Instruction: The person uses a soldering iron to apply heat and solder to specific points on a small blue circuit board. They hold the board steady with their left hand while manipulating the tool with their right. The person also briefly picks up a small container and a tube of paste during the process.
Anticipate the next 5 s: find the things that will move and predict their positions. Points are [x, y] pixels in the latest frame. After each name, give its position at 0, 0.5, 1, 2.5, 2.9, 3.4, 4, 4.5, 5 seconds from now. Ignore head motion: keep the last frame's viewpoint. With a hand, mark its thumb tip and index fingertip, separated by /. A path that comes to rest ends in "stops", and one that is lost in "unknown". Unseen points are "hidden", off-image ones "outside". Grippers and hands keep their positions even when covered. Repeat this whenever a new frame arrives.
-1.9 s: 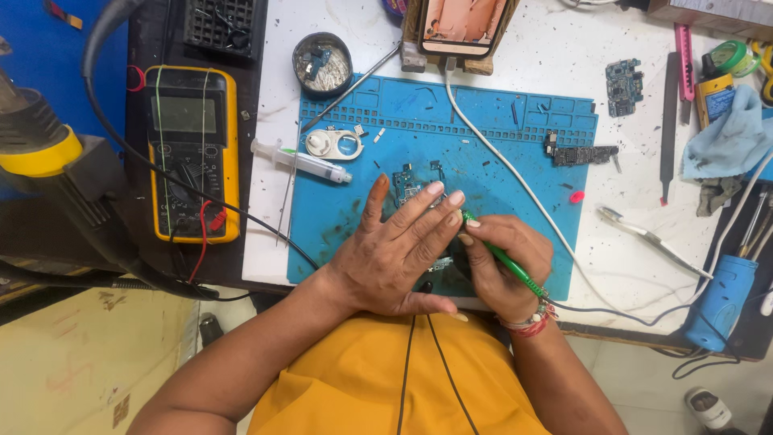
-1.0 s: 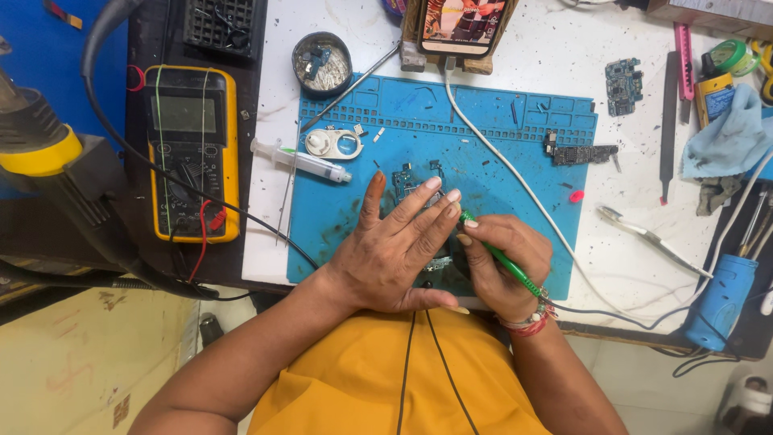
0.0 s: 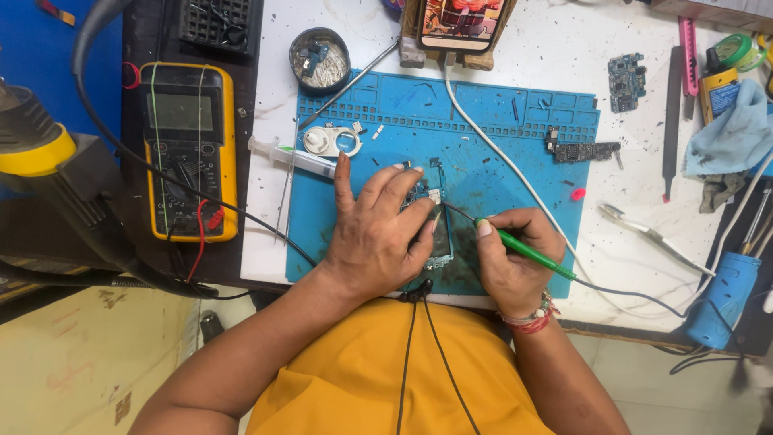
green-handled soldering iron: [513, 244] [513, 247] [513, 248] [518, 243] [521, 238] [513, 245] [505, 246] [526, 245] [559, 234]
small round metal tin: [320, 60] [320, 60] [320, 60] [456, 193] [453, 192] [451, 189] [451, 184] [455, 185] [398, 120]
left hand: [432, 227]/[427, 204] [433, 226]/[428, 207] [435, 223]/[430, 204] [464, 223]/[451, 158] [463, 218]/[449, 159] [465, 212]/[444, 159] [460, 206]/[445, 159] [461, 213]/[451, 159] [437, 189]/[414, 143]
right hand: [486, 221]/[495, 222] [483, 222]/[492, 225] [481, 222]/[492, 225] [497, 223]/[506, 218] [498, 214]/[506, 210] [492, 215]/[499, 217] [482, 214]/[491, 211] [503, 218]/[505, 221] [550, 210]/[541, 207]

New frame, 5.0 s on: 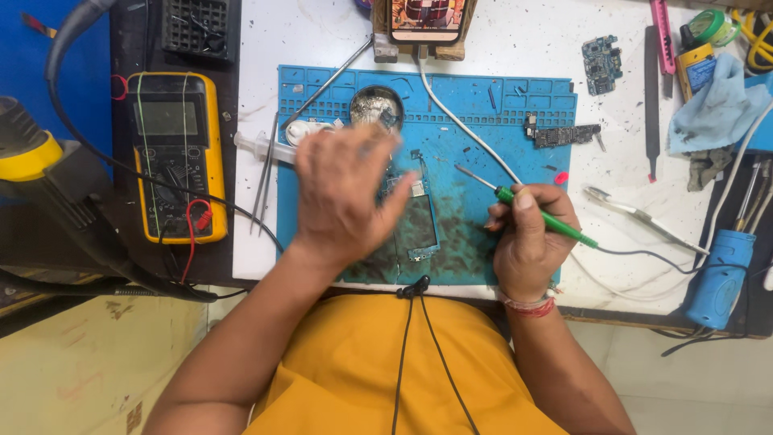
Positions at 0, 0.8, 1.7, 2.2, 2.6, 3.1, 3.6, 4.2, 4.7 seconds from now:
green-handled soldering iron: [539, 215] [493, 229] [492, 231] [488, 236] [485, 237] [491, 225] [478, 241] [403, 213] [412, 214]
left hand: [415, 178]/[389, 135] [411, 210]/[408, 194] [410, 211]/[409, 194] [409, 212]/[408, 195] [409, 212]/[408, 195] [412, 210]/[410, 195] [459, 251]/[459, 243] [404, 217]/[412, 212] [419, 223]/[421, 218]
right hand: [528, 192]/[520, 190] [464, 208]/[473, 211] [463, 209]/[474, 213] [459, 212]/[471, 217] [458, 212]/[471, 219] [470, 201]/[482, 200] [454, 236]/[476, 218] [476, 355]/[468, 307] outside

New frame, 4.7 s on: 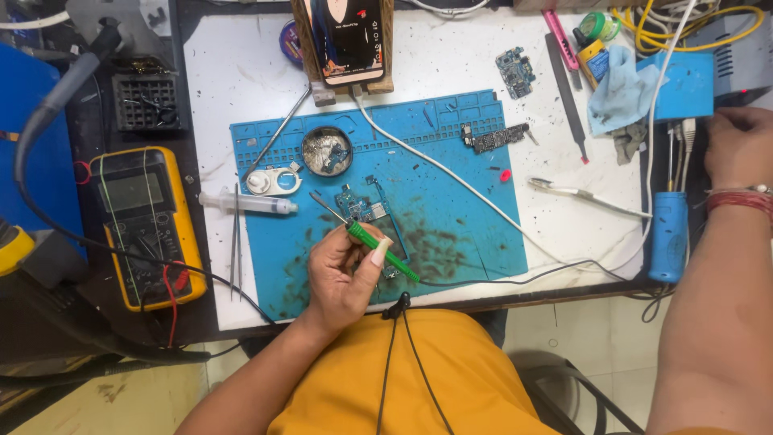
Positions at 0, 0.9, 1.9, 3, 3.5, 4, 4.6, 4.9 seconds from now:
right hand: [715, 126]/[721, 114] [717, 110]/[724, 116] [709, 127]/[713, 117] [710, 115]/[717, 117] [709, 121]/[714, 119] [709, 117]/[716, 121] [704, 98]/[704, 100] [714, 92]/[698, 104]

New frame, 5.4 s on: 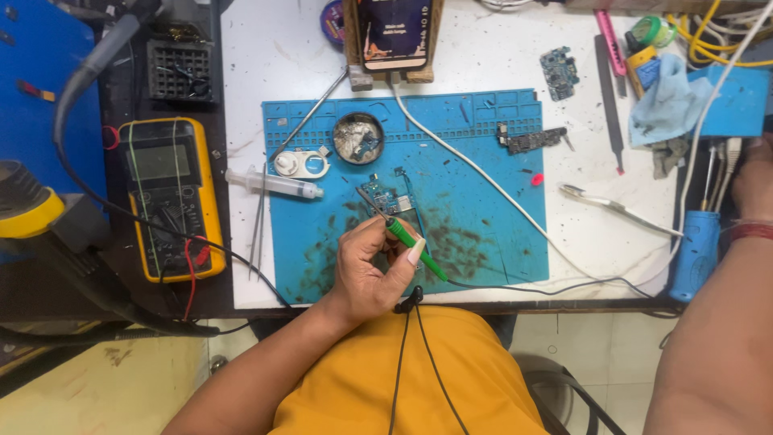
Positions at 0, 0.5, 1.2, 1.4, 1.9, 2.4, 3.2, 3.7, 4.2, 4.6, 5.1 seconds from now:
green-handled soldering iron: [408, 239] [412, 238] [414, 240] [412, 240] [409, 242] [408, 243] [433, 220] [473, 222] [485, 223] [488, 231] [491, 230]
clear syringe of flux paste: [274, 184] [274, 184] [274, 184] [274, 184] [274, 184] [274, 184] [274, 184] [274, 184] [276, 183] [293, 185] [273, 164]
left hand: [417, 248]/[415, 243] [418, 246]/[417, 238] [420, 247]/[418, 240] [421, 249]/[419, 244] [417, 248]/[417, 243] [416, 249]/[415, 243] [436, 238]/[443, 233] [429, 250]/[441, 244] [290, 208]/[291, 179] [287, 200]/[288, 178] [287, 171]/[265, 157]
right hand: [761, 110]/[753, 105] [747, 104]/[747, 98] [763, 119]/[758, 111] [767, 124]/[761, 121] [763, 122]/[766, 128] outside [426, 323]/[437, 273] [476, 255]/[484, 223] [483, 234]/[489, 212] stops

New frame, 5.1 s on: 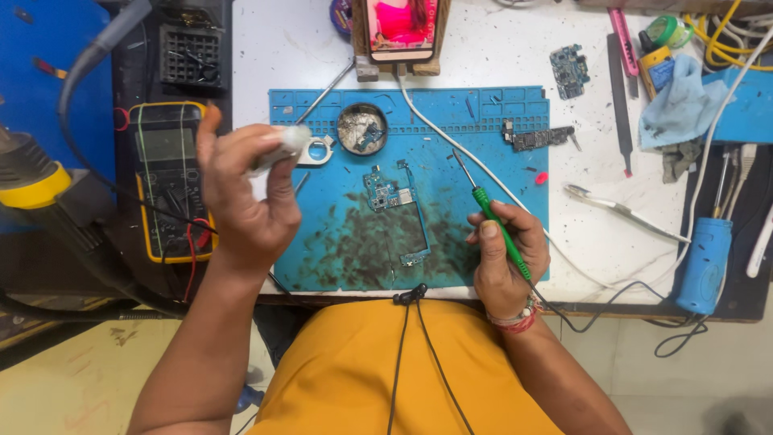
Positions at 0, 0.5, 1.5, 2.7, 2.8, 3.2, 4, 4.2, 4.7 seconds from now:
green-handled soldering iron: [494, 221] [493, 228] [502, 230] [469, 234] [470, 235] [466, 237] [466, 239] [466, 240] [472, 222]
clear syringe of flux paste: [280, 147] [378, 221] [381, 222] [323, 204] stops
left hand: [294, 153]/[273, 139] [382, 205]/[381, 209] [376, 201]/[369, 218] [390, 222]/[386, 207] [393, 220]/[387, 205] [391, 222]/[393, 207] stops
right hand: [491, 224]/[498, 204] [489, 229]/[487, 204] [512, 222]/[490, 222] [444, 218]/[451, 212] [445, 218]/[454, 217] [443, 217]/[451, 220] [442, 220]/[453, 222] [443, 220]/[452, 223] [446, 211]/[455, 198]

